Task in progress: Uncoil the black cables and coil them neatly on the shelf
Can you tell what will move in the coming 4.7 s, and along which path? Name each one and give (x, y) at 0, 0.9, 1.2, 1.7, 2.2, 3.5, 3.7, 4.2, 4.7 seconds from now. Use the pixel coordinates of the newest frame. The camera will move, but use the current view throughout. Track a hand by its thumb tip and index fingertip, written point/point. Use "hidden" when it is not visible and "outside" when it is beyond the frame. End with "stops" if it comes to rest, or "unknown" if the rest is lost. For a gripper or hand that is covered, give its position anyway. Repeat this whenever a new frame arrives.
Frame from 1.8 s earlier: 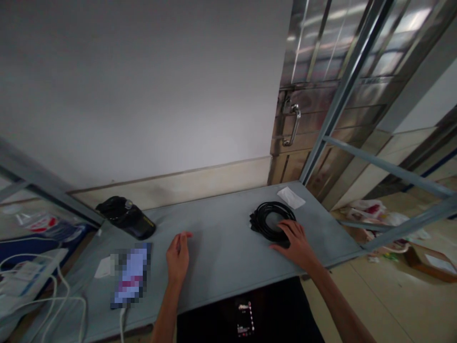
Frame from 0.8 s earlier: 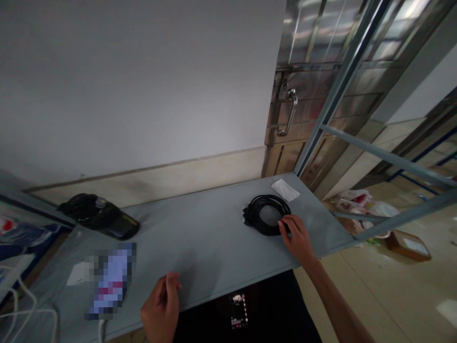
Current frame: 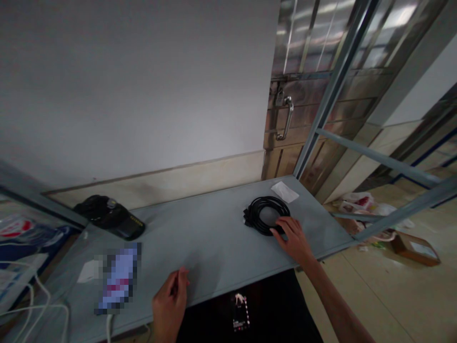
right hand: (274, 228)/(274, 223) (253, 320)/(246, 317) (252, 322)/(246, 314) (249, 321)/(243, 319) (257, 339)/(244, 330) (253, 327)/(243, 306) (248, 321)/(239, 300) (251, 338)/(238, 325) (254, 331)/(245, 328)

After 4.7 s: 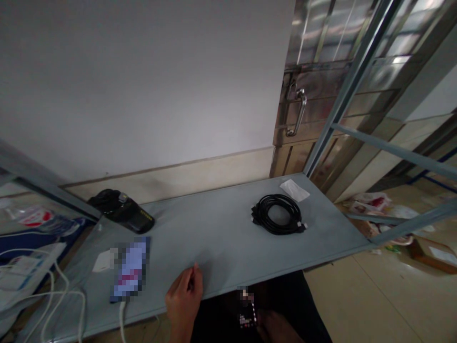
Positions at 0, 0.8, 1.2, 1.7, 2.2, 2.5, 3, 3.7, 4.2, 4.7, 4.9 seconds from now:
black cable: (277, 213) (277, 213) (285, 210) (307, 195) (338, 191) (245, 257) (230, 272) (237, 284) (216, 284) (206, 250) (208, 252)
left hand: (198, 267)/(198, 278) (197, 270)/(199, 276) (198, 269)/(199, 279) (197, 269)/(198, 277) (207, 275)/(208, 280) (217, 307)/(227, 290) unknown
right hand: (261, 328)/(251, 324) (273, 233)/(273, 223) (282, 229)/(286, 222) (311, 184)/(316, 194) (374, 196)/(367, 222) (255, 256)/(255, 267) (326, 250)/(317, 257) (318, 251)/(305, 254) (214, 296)/(209, 297) (235, 259)/(219, 256) (235, 260)/(218, 255)

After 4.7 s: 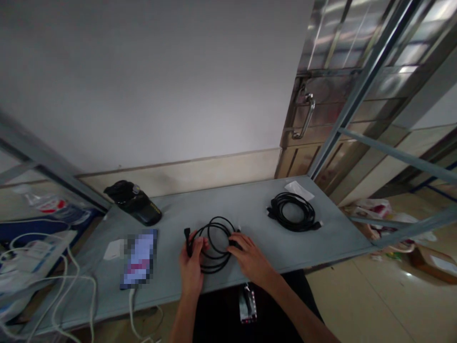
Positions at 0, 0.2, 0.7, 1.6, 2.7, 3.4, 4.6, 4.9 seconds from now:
black cable: (214, 244) (215, 246) (217, 244) (219, 231) stops
left hand: (202, 237)/(197, 232) (204, 238)/(200, 233) (203, 241)/(194, 231) (228, 245)/(227, 244) (209, 241)/(208, 239) (209, 241)/(209, 241) (213, 239)/(212, 241) (213, 238)/(212, 240)
right hand: (240, 255)/(225, 251) (239, 256)/(224, 250) (225, 269)/(225, 241) (237, 245)/(231, 231) (258, 297)/(251, 290) (269, 306)/(261, 308) (288, 225)/(288, 222) (294, 219)/(294, 218)

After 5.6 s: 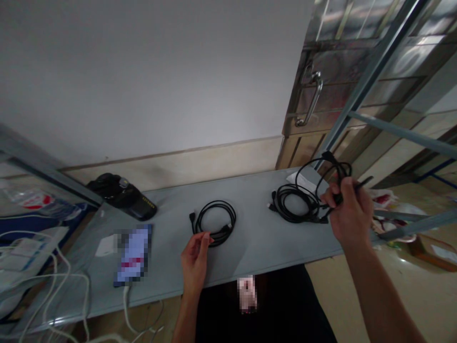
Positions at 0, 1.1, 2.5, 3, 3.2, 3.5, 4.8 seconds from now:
black cable: (327, 181) (242, 269) (241, 266) (242, 272) (242, 273) (255, 280) (214, 261)
left hand: (208, 234)/(209, 235) (233, 273)/(233, 284) (185, 312)/(186, 286) unknown
right hand: (346, 177)/(337, 185) (253, 275)/(252, 281) (304, 246)/(290, 240) unknown

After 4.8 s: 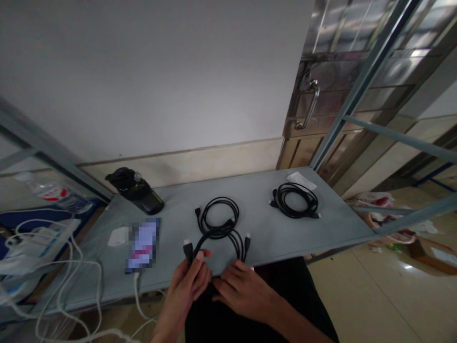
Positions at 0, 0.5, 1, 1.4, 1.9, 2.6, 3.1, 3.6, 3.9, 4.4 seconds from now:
black cable: (219, 250) (224, 213) (224, 213) (223, 213) (222, 208) (224, 203) stops
left hand: (201, 255)/(202, 254) (212, 204)/(207, 199) (212, 207)/(207, 197) (210, 210)/(209, 199) (208, 209)/(208, 199) (205, 202)/(207, 200) (207, 204)/(209, 201) stops
right hand: (212, 300)/(215, 285) (222, 230)/(222, 225) (220, 237)/(223, 228) (220, 234)/(223, 225) (223, 226)/(223, 216) (261, 208)/(260, 198) (286, 212)/(289, 209) (294, 208)/(295, 205) (308, 205)/(309, 201) (306, 205)/(305, 203)

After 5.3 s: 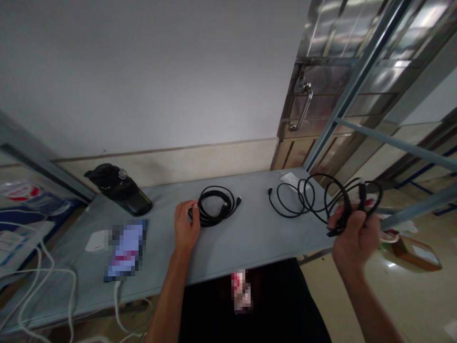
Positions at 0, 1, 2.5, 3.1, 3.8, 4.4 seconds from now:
tangled black cable bunch: (330, 199) hidden (323, 193) (318, 180) (324, 189) (300, 191)
left hand: (196, 207)/(198, 205) (200, 209)/(199, 205) (312, 189)/(309, 199) (288, 98)/(285, 120) (293, 104)/(287, 127) (278, 131)/(281, 143)

